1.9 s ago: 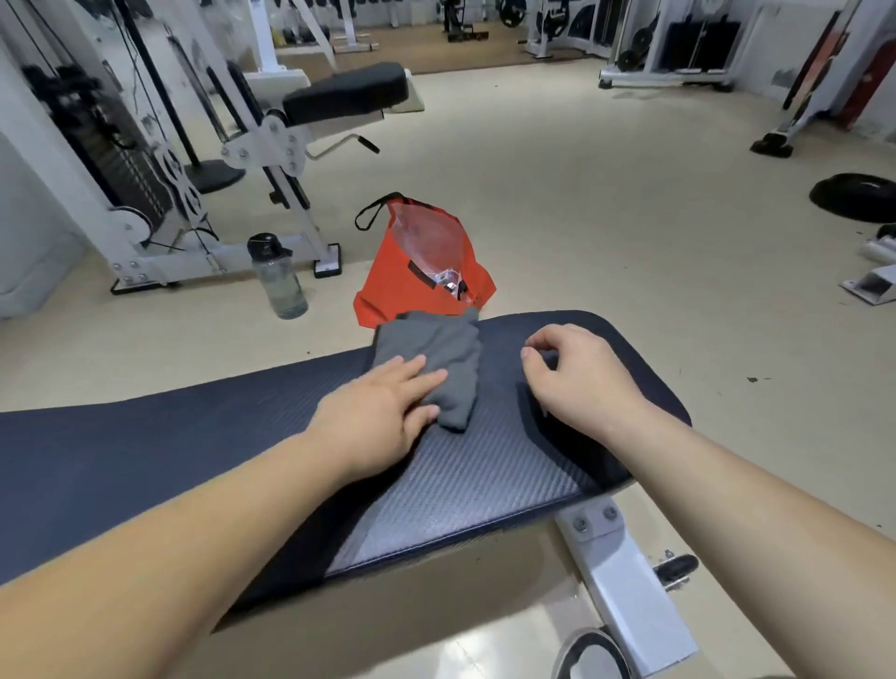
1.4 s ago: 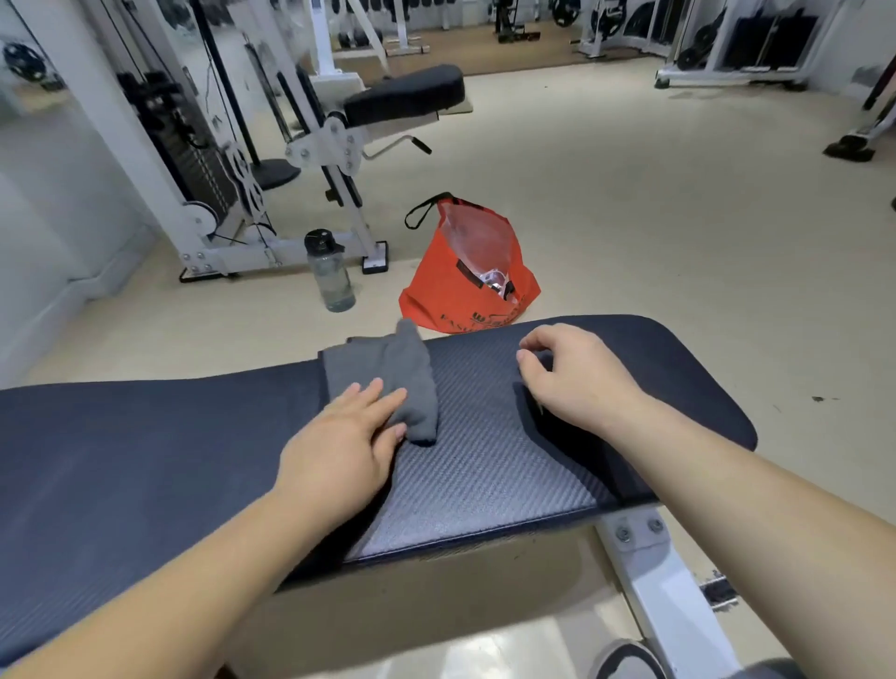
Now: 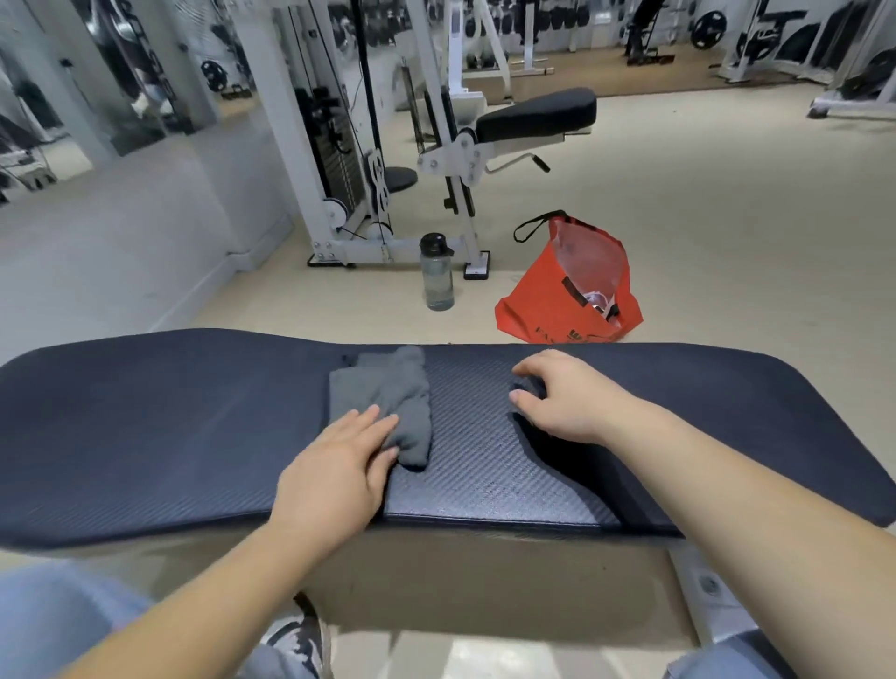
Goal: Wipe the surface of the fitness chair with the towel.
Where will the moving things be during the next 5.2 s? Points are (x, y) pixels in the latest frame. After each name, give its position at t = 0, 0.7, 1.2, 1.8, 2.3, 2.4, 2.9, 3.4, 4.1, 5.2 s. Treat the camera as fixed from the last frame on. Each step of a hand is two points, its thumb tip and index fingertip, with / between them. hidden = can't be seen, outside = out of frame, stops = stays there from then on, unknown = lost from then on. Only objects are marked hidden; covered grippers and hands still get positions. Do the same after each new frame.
gray towel with lime-green lining: (384, 403) (518, 374) (359, 422) (344, 436) (414, 361) (348, 357) (155, 435) (236, 378) (166, 441) outside
left hand: (392, 448)/(397, 420) (531, 424)/(546, 392) (389, 482)/(387, 458) (358, 486)/(367, 454) (413, 390)/(424, 370) (352, 380)/(356, 364) (190, 466)/(189, 456) (286, 389)/(281, 379) (190, 481)/(210, 453) outside
right hand: (513, 391)/(515, 367) (540, 368)/(537, 349) (436, 390)/(441, 378) (413, 380)/(419, 365) (452, 352)/(448, 353) (427, 358)/(427, 354) (257, 396)/(266, 379) (328, 364)/(336, 354) (187, 395)/(183, 384) outside

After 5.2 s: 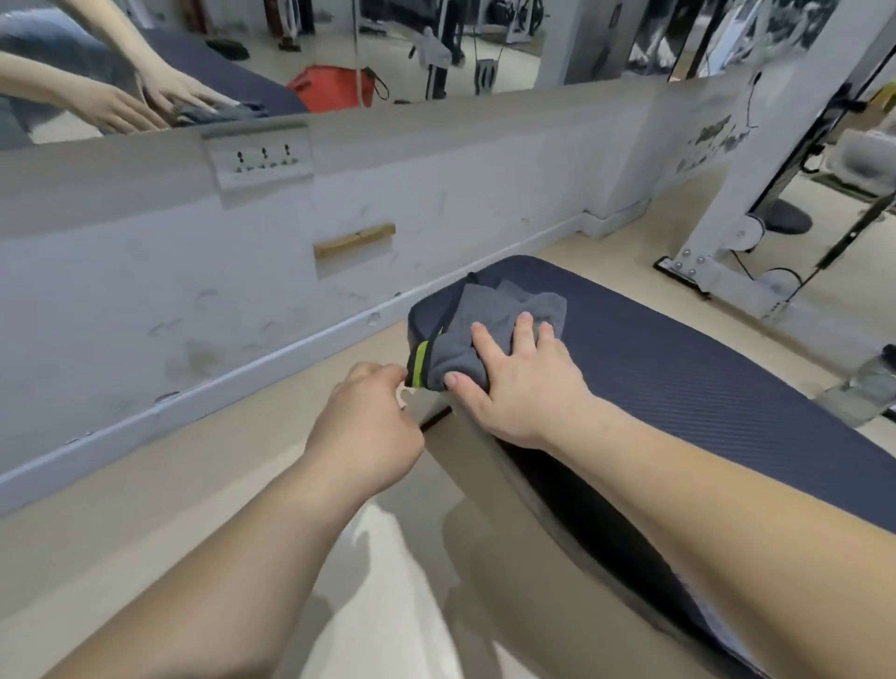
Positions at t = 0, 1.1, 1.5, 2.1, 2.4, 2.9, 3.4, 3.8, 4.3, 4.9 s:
gray towel with lime-green lining: (486, 329) (632, 431) (832, 435) outside (847, 411) (610, 282) (428, 279) (429, 347) outside hidden
left hand: (398, 408)/(409, 373) (562, 386)/(582, 356) (618, 412)/(639, 384) (760, 458)/(772, 427) (697, 412)/(702, 388) (526, 352)/(530, 334) (401, 330)/(412, 308) (390, 344)/(402, 314) (840, 618)/(870, 622) unknown
right hand: (450, 372)/(477, 321) (639, 483)/(627, 415) (861, 461)/(876, 433) outside (861, 409)/(879, 437) (621, 281)/(637, 293) (418, 278)/(428, 294) (427, 415)/(433, 407) outside unknown

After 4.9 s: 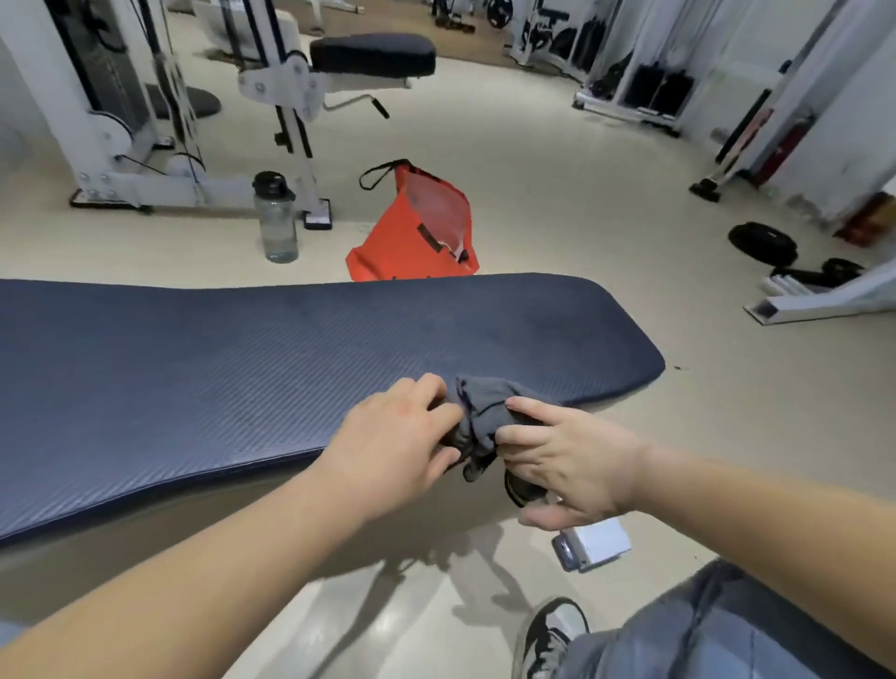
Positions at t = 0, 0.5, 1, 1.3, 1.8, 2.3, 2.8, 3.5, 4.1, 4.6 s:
gray towel with lime-green lining: (490, 423) (605, 421) (602, 421) (658, 373) (606, 300) (465, 265) (215, 288) outside (146, 283) (237, 364)
left hand: (464, 447)/(452, 420) (596, 398)/(588, 392) (624, 383)/(621, 376) (587, 353)/(581, 344) (551, 330)/(544, 316) (408, 310)/(426, 302) (114, 341)/(139, 323) outside outside (151, 369)/(153, 370)
right hand: (519, 502)/(539, 461) (616, 411)/(618, 426) (616, 374)/(609, 394) (683, 347)/(692, 360) (612, 289)/(619, 292) (463, 262)/(471, 266) (202, 280)/(222, 280) outside (136, 288)/(159, 287) (242, 303)/(217, 335)

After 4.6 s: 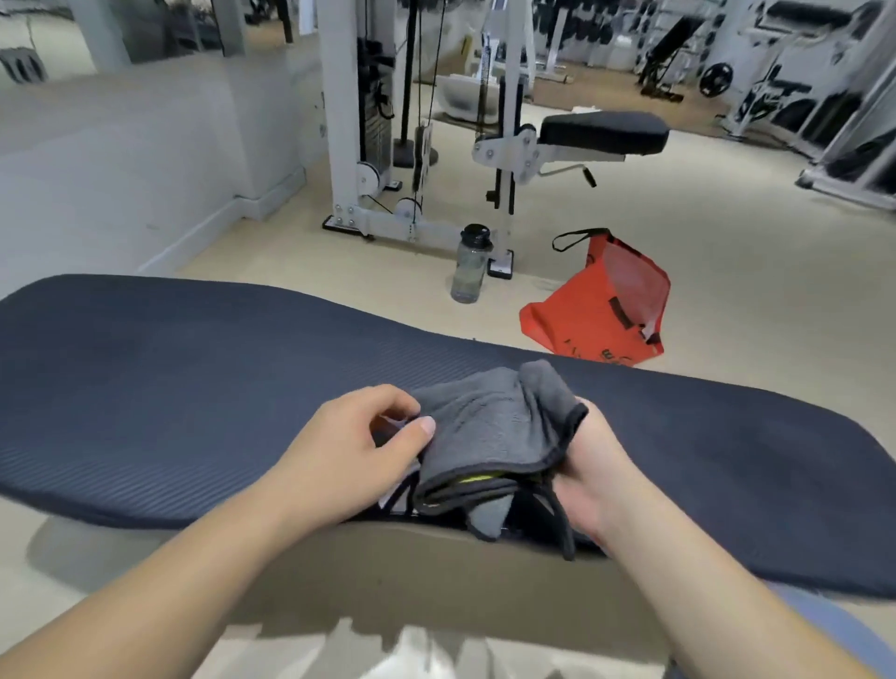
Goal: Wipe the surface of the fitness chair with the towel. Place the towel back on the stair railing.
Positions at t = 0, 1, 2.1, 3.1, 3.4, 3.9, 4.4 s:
gray towel with lime-green lining: (493, 437) outside hidden hidden hidden hidden hidden
left hand: (429, 422)/(425, 419) outside unknown
right hand: (510, 381)/(481, 403) outside unknown

